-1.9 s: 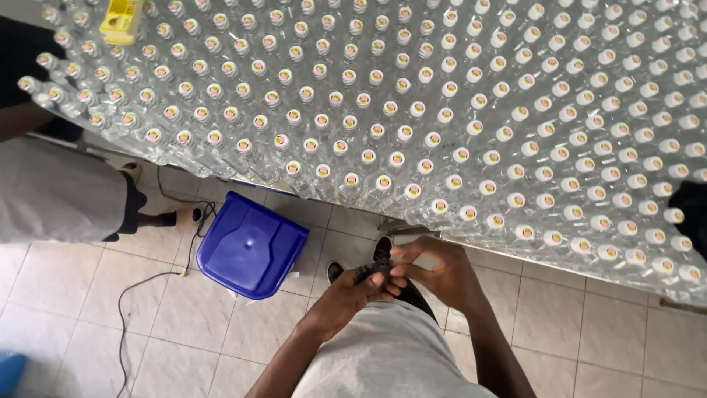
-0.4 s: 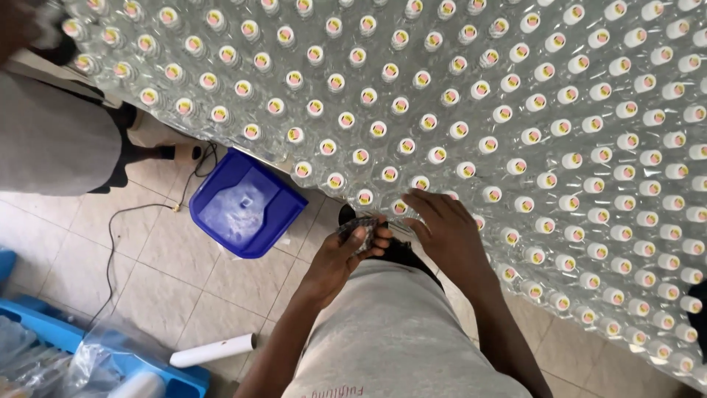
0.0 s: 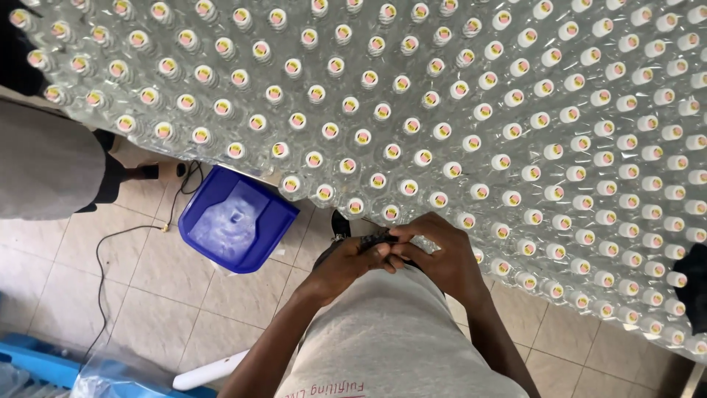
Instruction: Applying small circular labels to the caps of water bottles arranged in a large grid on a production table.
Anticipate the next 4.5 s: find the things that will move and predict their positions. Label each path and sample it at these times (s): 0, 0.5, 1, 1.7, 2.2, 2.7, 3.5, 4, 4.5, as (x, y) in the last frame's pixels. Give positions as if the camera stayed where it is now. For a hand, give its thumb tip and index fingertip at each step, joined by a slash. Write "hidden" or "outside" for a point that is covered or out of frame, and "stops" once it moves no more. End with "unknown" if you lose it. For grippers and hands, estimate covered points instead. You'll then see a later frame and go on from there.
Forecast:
dark shiny bundle of cap labels: (377, 240) (342, 210) (337, 212) (378, 204) (408, 218) (389, 211) (381, 206) (406, 208) (413, 208)
left hand: (383, 244)/(402, 248) (347, 212)/(363, 197) (340, 212)/(357, 197) (383, 203)/(403, 192) (415, 222)/(431, 220) (398, 211)/(414, 200) (388, 207)/(404, 192) (417, 208)/(436, 204) (422, 211)/(438, 205)
right hand: (396, 248)/(394, 230) (423, 172)/(418, 159) (414, 199)/(414, 187) (412, 197)/(407, 175) (423, 224)/(422, 202) (439, 156)/(439, 137) (426, 166)/(430, 163) (423, 223)/(423, 195) (438, 206)/(435, 187)

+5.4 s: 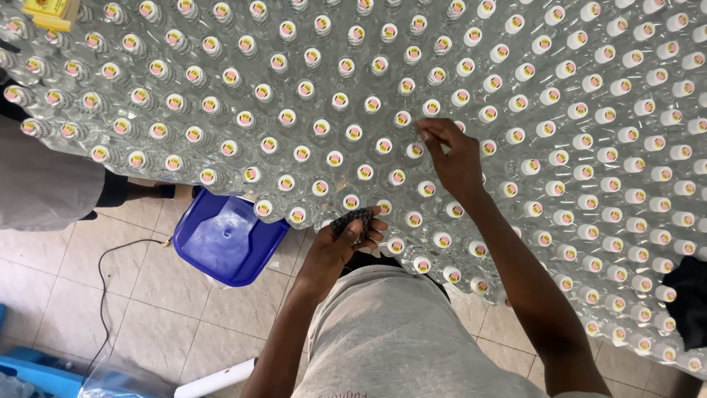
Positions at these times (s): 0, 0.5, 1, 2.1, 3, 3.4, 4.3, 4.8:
dark shiny bundle of cap labels: (352, 222) (347, 223) (378, 219) (348, 225) (343, 227) (334, 234) (357, 268) (330, 254)
left hand: (356, 223)/(376, 208) (352, 223)/(372, 208) (385, 217)/(406, 207) (351, 222)/(370, 211) (344, 225)/(363, 213) (335, 231)/(356, 219) (362, 272)/(380, 273) (336, 255)/(356, 251)
right hand: (425, 133)/(419, 123) (419, 158)/(419, 154) (404, 210)/(407, 178) (436, 105)/(431, 95) (414, 95)/(395, 72) (415, 96)/(398, 73) (398, 263)/(396, 241) (399, 252)/(393, 240)

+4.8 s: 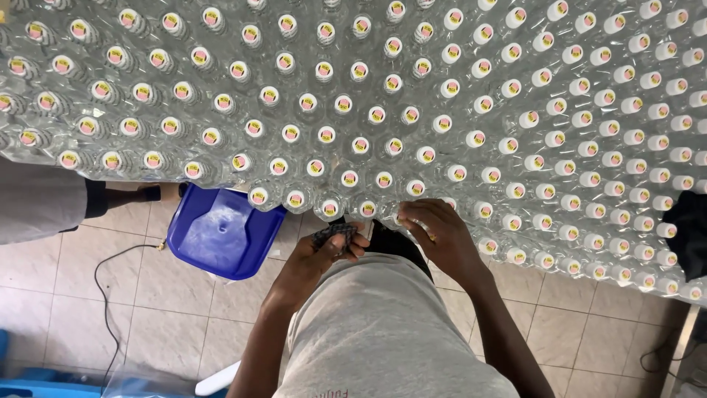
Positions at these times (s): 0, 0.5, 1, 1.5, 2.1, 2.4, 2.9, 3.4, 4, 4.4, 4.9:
dark shiny bundle of cap labels: (335, 234) (355, 224) (348, 225) (348, 222) (371, 224) (380, 233) (386, 236) (346, 219) stops
left hand: (341, 235)/(361, 228) (352, 216)/(377, 209) (346, 216)/(371, 211) (347, 213)/(372, 208) (374, 219)/(398, 218) (384, 237)/(403, 235) (390, 243)/(410, 242) (350, 222)/(372, 208) stops
right hand: (405, 223)/(398, 212) (402, 224)/(398, 206) (402, 227)/(394, 210) (398, 227)/(389, 205) (385, 232)/(386, 208) (393, 241)/(391, 214) (407, 246)/(406, 222) (416, 173)/(415, 161) (420, 194)/(424, 195) (414, 202)/(423, 196) (409, 197)/(402, 170)

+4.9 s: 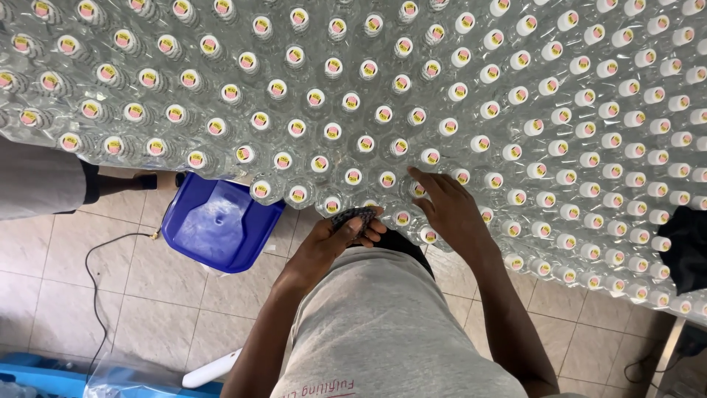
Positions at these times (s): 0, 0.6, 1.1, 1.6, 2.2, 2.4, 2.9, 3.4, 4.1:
dark shiny bundle of cap labels: (353, 219) (390, 224) (381, 218) (373, 215) (371, 210) (372, 210) (385, 205) (414, 209) (398, 202)
left hand: (357, 222)/(381, 213) (393, 225)/(416, 227) (384, 216)/(409, 211) (377, 212)/(399, 203) (373, 208)/(396, 198) (375, 208)/(398, 199) (388, 203)/(410, 195) (419, 211)/(439, 208) (401, 197)/(422, 188)
right hand: (413, 200)/(408, 173) (403, 231)/(402, 208) (439, 144)/(440, 125) (433, 164)/(438, 158) (428, 169)/(432, 158) (430, 165)/(434, 152) (431, 171)/(433, 143) (433, 210)/(432, 191) (464, 120)/(455, 108)

